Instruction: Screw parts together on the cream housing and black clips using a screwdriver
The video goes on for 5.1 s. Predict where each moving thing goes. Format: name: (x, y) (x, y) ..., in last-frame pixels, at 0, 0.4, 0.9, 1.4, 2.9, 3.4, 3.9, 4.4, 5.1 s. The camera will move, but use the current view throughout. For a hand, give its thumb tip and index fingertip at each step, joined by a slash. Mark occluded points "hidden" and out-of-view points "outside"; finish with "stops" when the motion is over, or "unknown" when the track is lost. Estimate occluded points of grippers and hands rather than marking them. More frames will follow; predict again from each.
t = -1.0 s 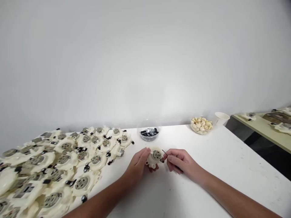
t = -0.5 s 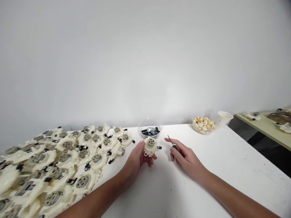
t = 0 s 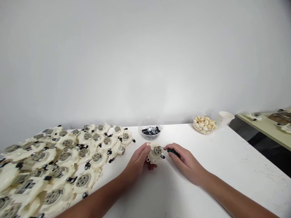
cream plastic housing: (156, 154) (158, 153) (157, 154) (153, 154) (155, 162) (156, 164) (156, 165) (155, 164) (155, 162)
green-handled screwdriver: (171, 151) (171, 154) (170, 152) (177, 151) (175, 165) (175, 166) (174, 165) (173, 164) (176, 165)
left hand: (152, 145)/(155, 154) (160, 157)/(159, 148) (159, 164)/(155, 150) (154, 160)/(155, 142) (167, 175)/(157, 160) (167, 177)/(157, 160) (167, 179)/(157, 160) (166, 177)/(156, 158) (166, 175)/(156, 157)
right hand: (170, 152)/(165, 153) (168, 155)/(166, 160) (168, 154)/(166, 158) (173, 150)/(173, 158) (168, 165)/(162, 167) (164, 168)/(166, 169) (164, 167)/(170, 173) (167, 166)/(164, 166) (168, 165)/(168, 169)

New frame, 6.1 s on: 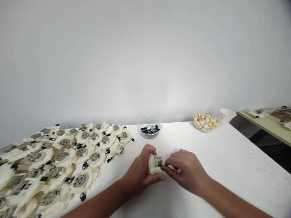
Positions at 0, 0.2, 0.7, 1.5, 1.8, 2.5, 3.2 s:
green-handled screwdriver: (175, 162) (175, 161) (172, 162) (170, 159) (172, 157) (170, 158) (169, 166)
left hand: (167, 178)/(156, 158) (166, 177)/(156, 157) (168, 185)/(158, 162) (159, 162)/(159, 159) (160, 161)/(156, 157) (161, 169)/(158, 159) (165, 179)/(160, 155)
right hand: (164, 166)/(169, 170) (169, 162)/(167, 165) (168, 162)/(162, 162) (169, 159)/(160, 158) (172, 163)/(165, 160) (171, 163)/(164, 161) (170, 171)/(165, 167)

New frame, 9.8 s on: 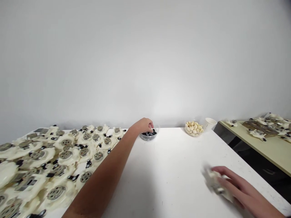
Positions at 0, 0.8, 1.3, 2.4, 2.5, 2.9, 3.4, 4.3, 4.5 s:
green-handled screwdriver: hidden (172, 140) (172, 141) (173, 147) (170, 151) (166, 160) (168, 154) stops
cream plastic housing: hidden (164, 155) (164, 155) (164, 155) (166, 149) (162, 144) (166, 138) stops
small black clip: hidden hidden hidden (149, 149) (149, 150) (147, 148) (152, 157) stops
left hand: (153, 131)/(152, 129) (154, 132)/(154, 129) (155, 132)/(154, 130) (150, 150)/(147, 152) (150, 151)/(148, 153) (147, 150)/(146, 151) (149, 159)/(149, 157) (151, 161)/(153, 162) (151, 162)/(154, 164)

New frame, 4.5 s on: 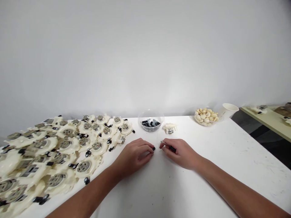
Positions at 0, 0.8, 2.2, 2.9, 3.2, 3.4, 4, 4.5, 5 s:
green-handled screwdriver: (170, 148) (164, 152) (171, 146) (169, 146) (168, 147) (168, 147) (168, 148) (169, 150) (169, 151)
left hand: (151, 155)/(155, 156) (153, 151)/(155, 153) (155, 149)/(154, 150) (155, 151)/(154, 152) (155, 152)/(154, 153) (155, 152)/(154, 153) (155, 148)/(155, 146) (156, 151)/(156, 149) (156, 152)/(156, 150)
right hand: (165, 149)/(162, 151) (158, 152)/(155, 152) (158, 148)/(158, 149) (157, 153)/(159, 153) (156, 153)/(158, 154) (157, 153)/(158, 155) (159, 148)/(157, 147) (159, 151)/(158, 150) (160, 151)/(158, 151)

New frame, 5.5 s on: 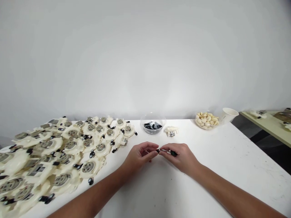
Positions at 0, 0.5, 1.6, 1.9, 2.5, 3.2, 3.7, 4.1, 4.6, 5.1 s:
green-handled screwdriver: (171, 153) (172, 143) (166, 142) stops
small black clip: (158, 151) (150, 141) (149, 140) (149, 140) (150, 141) stops
left hand: (158, 152)/(159, 148) (151, 142)/(152, 139) (149, 141)/(150, 140) (149, 141)/(150, 140) (149, 142)/(150, 141) stops
right hand: (161, 152)/(160, 152) (170, 144)/(164, 144) (166, 145)/(164, 141) (166, 145)/(164, 141) (166, 145)/(164, 142) (166, 144)/(163, 142) stops

